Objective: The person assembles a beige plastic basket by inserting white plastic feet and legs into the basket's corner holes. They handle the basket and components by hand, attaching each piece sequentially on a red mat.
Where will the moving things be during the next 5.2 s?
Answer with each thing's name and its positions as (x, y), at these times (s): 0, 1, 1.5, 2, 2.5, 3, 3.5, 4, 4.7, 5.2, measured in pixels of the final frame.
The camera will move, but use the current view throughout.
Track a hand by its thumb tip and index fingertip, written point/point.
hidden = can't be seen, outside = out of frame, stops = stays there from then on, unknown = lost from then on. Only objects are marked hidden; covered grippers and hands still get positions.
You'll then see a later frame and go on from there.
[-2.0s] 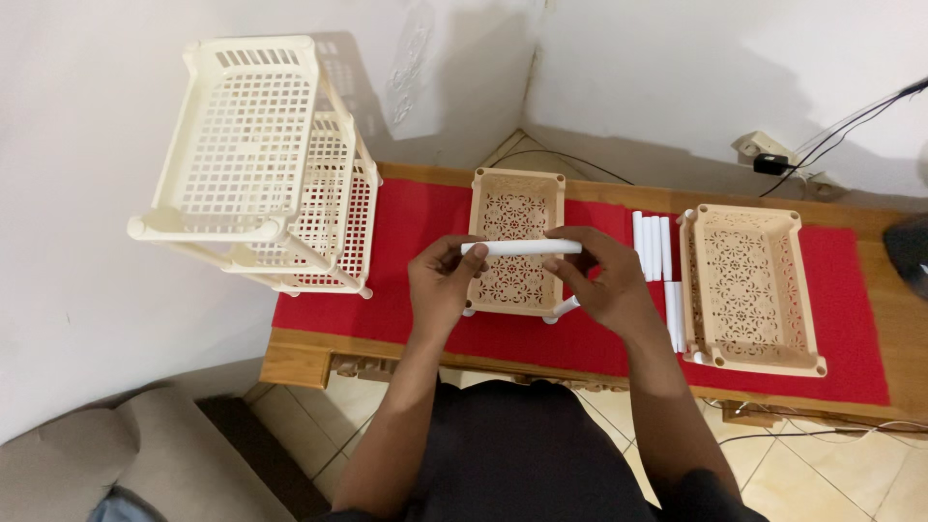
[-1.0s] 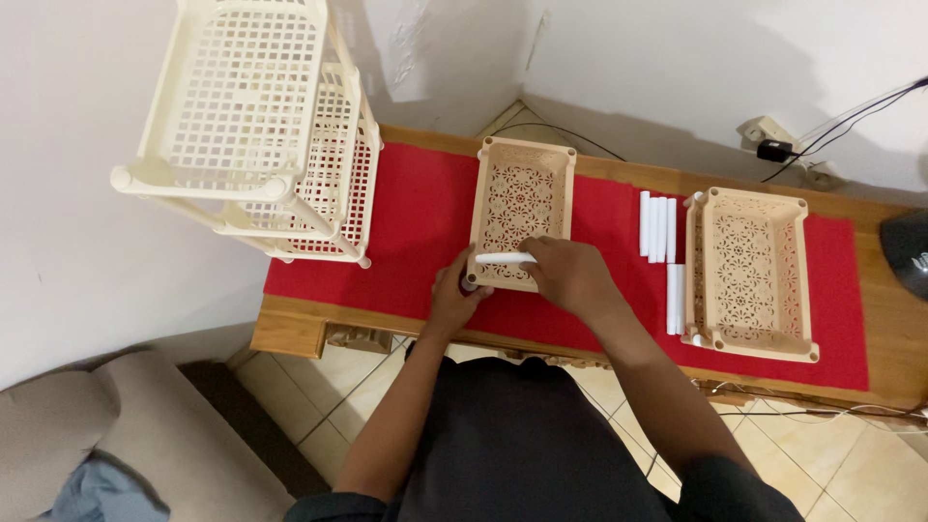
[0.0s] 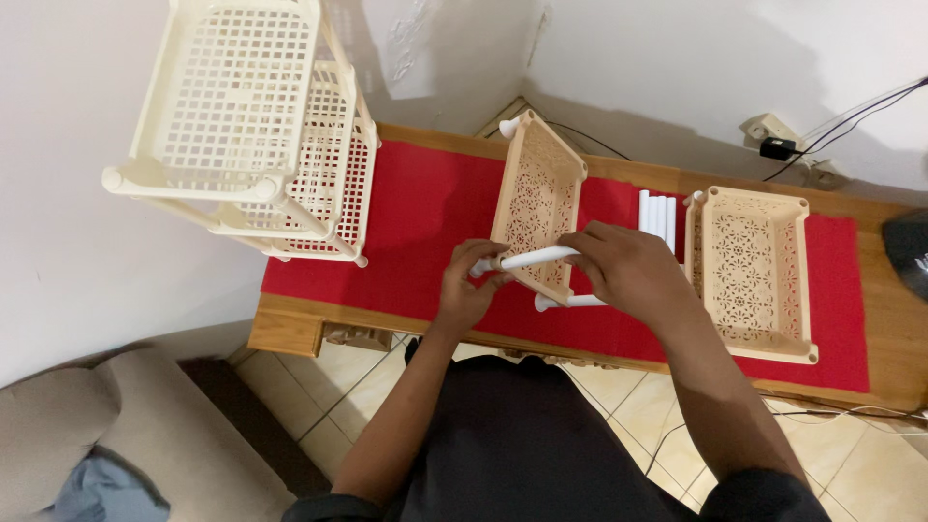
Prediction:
beige basket with white feet: (539, 206) (559, 203) (571, 207) (578, 210) (553, 207) (530, 232) (529, 230) (538, 245) (547, 243) (528, 246)
white plastic leg tube: (538, 257) (564, 282) (566, 290) (562, 284) (518, 262) (466, 281) (466, 280) (515, 325) (516, 318) (588, 312)
left hand: (514, 276)/(507, 248) (547, 291)/(546, 259) (546, 297)/(549, 265) (550, 293)/(550, 265) (501, 268)/(493, 239) (478, 292)/(468, 265) (478, 291)/(472, 271) (482, 337)/(505, 313) (497, 210)/(499, 166) (443, 238)/(443, 215)
right hand: (575, 258)/(566, 241) (581, 293)/(582, 280) (569, 299)/(579, 298) (563, 283)/(565, 304) (621, 223)/(606, 241) (573, 264)/(575, 260) (562, 266)/(563, 256) (601, 253)/(591, 246) (562, 323)/(555, 317) (602, 287)/(588, 279)

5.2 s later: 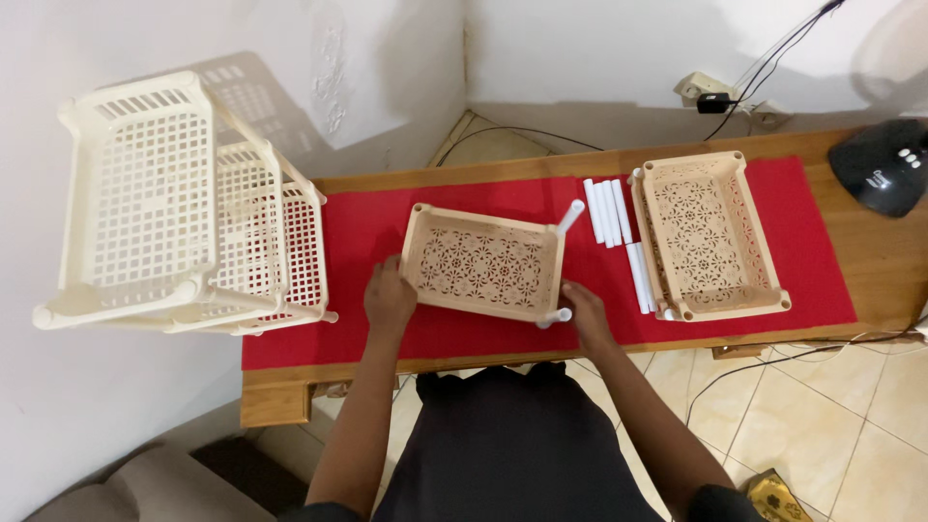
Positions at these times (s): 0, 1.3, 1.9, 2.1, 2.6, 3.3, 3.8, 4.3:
beige basket with white feet: (483, 264) (480, 258) (477, 251) stops
white plastic leg tube: (555, 316) (559, 210) (511, 159) stops
white plastic leg tube: (638, 278) (638, 278) (638, 278) (638, 278) (638, 278) (599, 280) (577, 286) (537, 301)
left hand: (403, 273)/(398, 252) (417, 284)/(407, 259) (447, 313)/(436, 296) (445, 312)/(434, 297) (445, 314)/(432, 298) (441, 318)/(428, 309) (447, 315)/(422, 288) (508, 310)/(508, 296)
right hand: (568, 286)/(556, 280) (514, 309)/(523, 273) (526, 289)/(528, 244) (530, 287)/(533, 249) (600, 295)/(625, 271) (600, 304)/(614, 299) (555, 293)/(560, 284) (540, 301)/(533, 291)

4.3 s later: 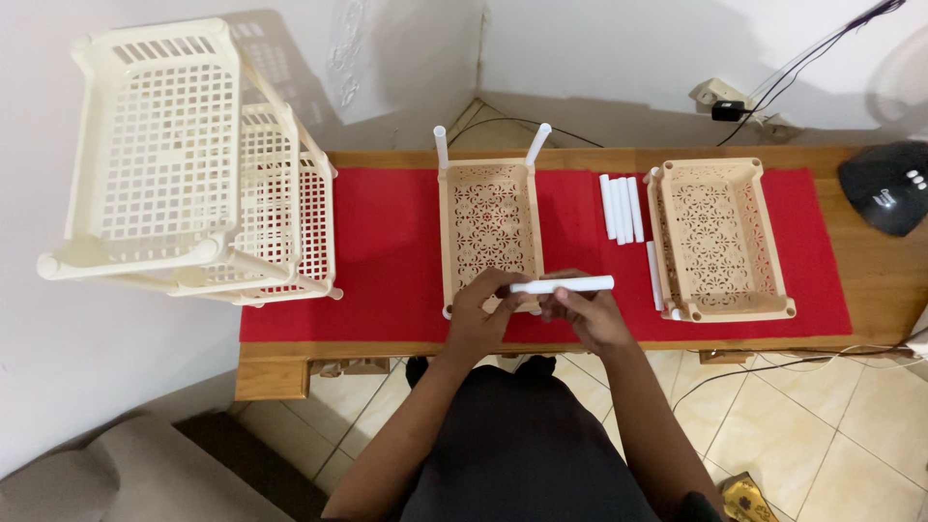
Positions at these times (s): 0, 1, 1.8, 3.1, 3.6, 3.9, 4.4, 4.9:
white plastic leg tube: (561, 286) (551, 293) (534, 294) stops
left hand: (526, 294)/(527, 280) (509, 317)/(510, 283) (498, 301)/(506, 286) (497, 301)/(502, 296) (496, 300)/(500, 296) (497, 304)/(501, 295) (505, 309)/(502, 289) (504, 310)/(505, 287)
right hand: (555, 288)/(547, 278) (567, 297)/(572, 289) (557, 298)/(550, 287) (548, 303)/(552, 287) (547, 296)/(561, 296) (538, 297)/(559, 295) (578, 279)/(602, 266) (624, 296)/(662, 279)

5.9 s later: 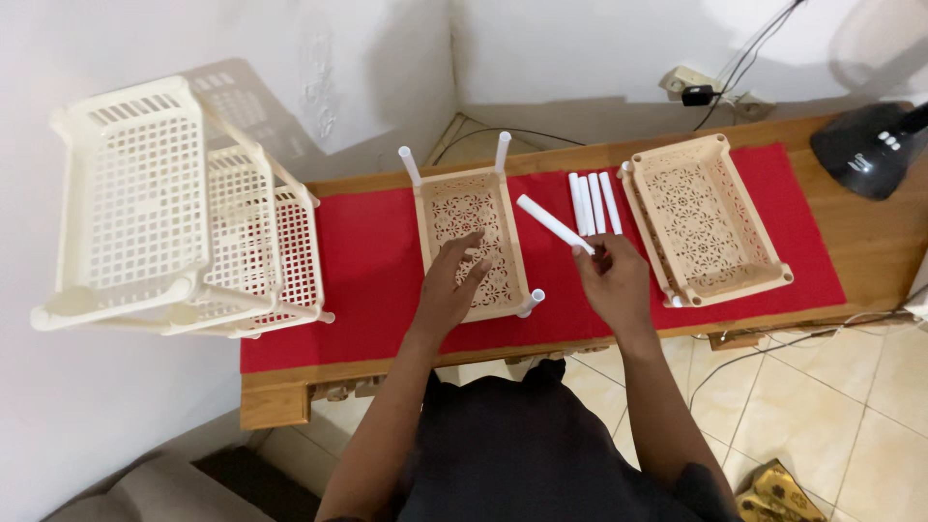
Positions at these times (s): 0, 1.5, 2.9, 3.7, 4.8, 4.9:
beige basket with white feet: (471, 244) (471, 244) (471, 244) (470, 242) (476, 211) (478, 212)
white plastic leg tube: (555, 225) (466, 280) (486, 328) (439, 314) (435, 295) (437, 297)
left hand: (488, 263)/(481, 236) (432, 285)/(422, 260) (432, 301)/(437, 307) (454, 329)/(428, 295) (451, 297)/(444, 291) (450, 298)/(441, 291)
right hand: (577, 250)/(585, 247) (476, 292)/(463, 281) (478, 310)/(465, 319) (456, 311)/(446, 312) (442, 292)/(450, 288) (443, 294)/(451, 293)

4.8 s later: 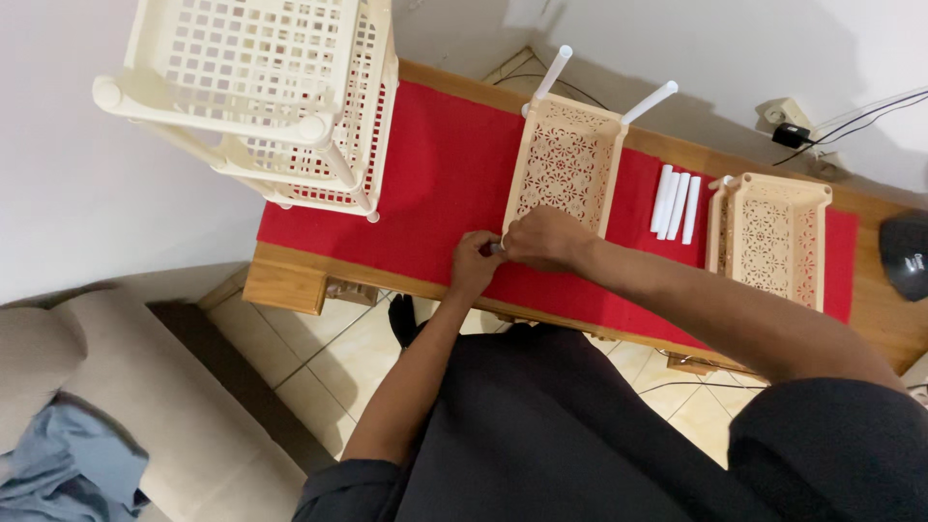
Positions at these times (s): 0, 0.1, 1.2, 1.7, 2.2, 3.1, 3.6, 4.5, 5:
beige basket with white feet: (564, 174) (567, 176) (577, 190) (576, 192) (581, 199) (581, 208) (566, 221) (598, 236) (598, 236)
white plastic leg tube: (650, 103) (650, 103) (650, 103) (662, 111) (671, 115) (670, 118) (646, 140) (685, 149) (685, 149)
white plastic leg tube: (628, 284) (628, 284) (628, 284) (620, 272) (626, 288) (620, 305) (600, 303) (646, 315) (646, 315)
white plastic leg tube: (497, 248) (498, 251) (514, 243) (509, 245) (515, 264) (510, 281) (505, 279) (545, 288) (545, 288)
left hand: (506, 255)/(500, 246) (505, 256)/(499, 245) (486, 237)/(498, 226) (511, 218)/(508, 204) (522, 231)/(519, 211) (514, 241)/(512, 219) (502, 250)/(499, 231) (738, 271)/(752, 261) (729, 331)/(717, 290)
right hand: (521, 250)/(529, 249) (521, 253)/(528, 254) (689, 199)/(673, 197) (615, 250)/(614, 237) (606, 258)/(606, 245) (609, 268)/(611, 255) (595, 276)/(593, 266) (821, 330)/(817, 321) (808, 335)/(830, 332)

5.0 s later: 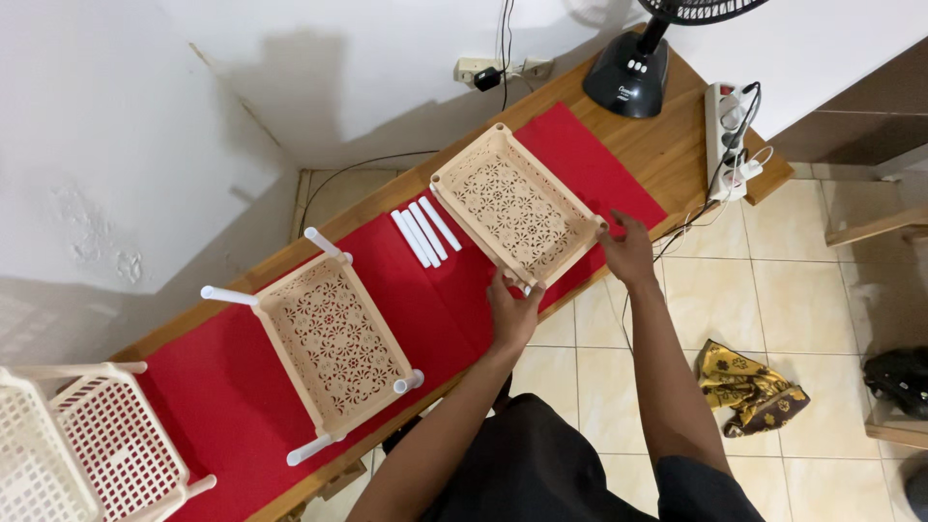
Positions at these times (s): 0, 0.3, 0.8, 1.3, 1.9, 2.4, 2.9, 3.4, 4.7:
beige patterned basket: (518, 204) (522, 205) (473, 151) (271, 219) (257, 330) (259, 315) (267, 356) (233, 358) (320, 310)
left hand: (539, 285)/(502, 266) (540, 276)/(517, 259) (480, 260)/(449, 228) (243, 374)/(238, 327) (132, 436)/(160, 383) (197, 390)/(185, 353) (186, 386)/(191, 365) (177, 472)/(141, 435) (277, 374)/(263, 346)
right hand: (598, 228)/(613, 208) (598, 232)/(602, 229) (575, 209)/(572, 199) (393, 240)/(397, 239) (344, 319)/(322, 253) (330, 280)/(333, 258) (345, 343)/(305, 306) (346, 308)/(303, 266) (366, 309)/(352, 236)

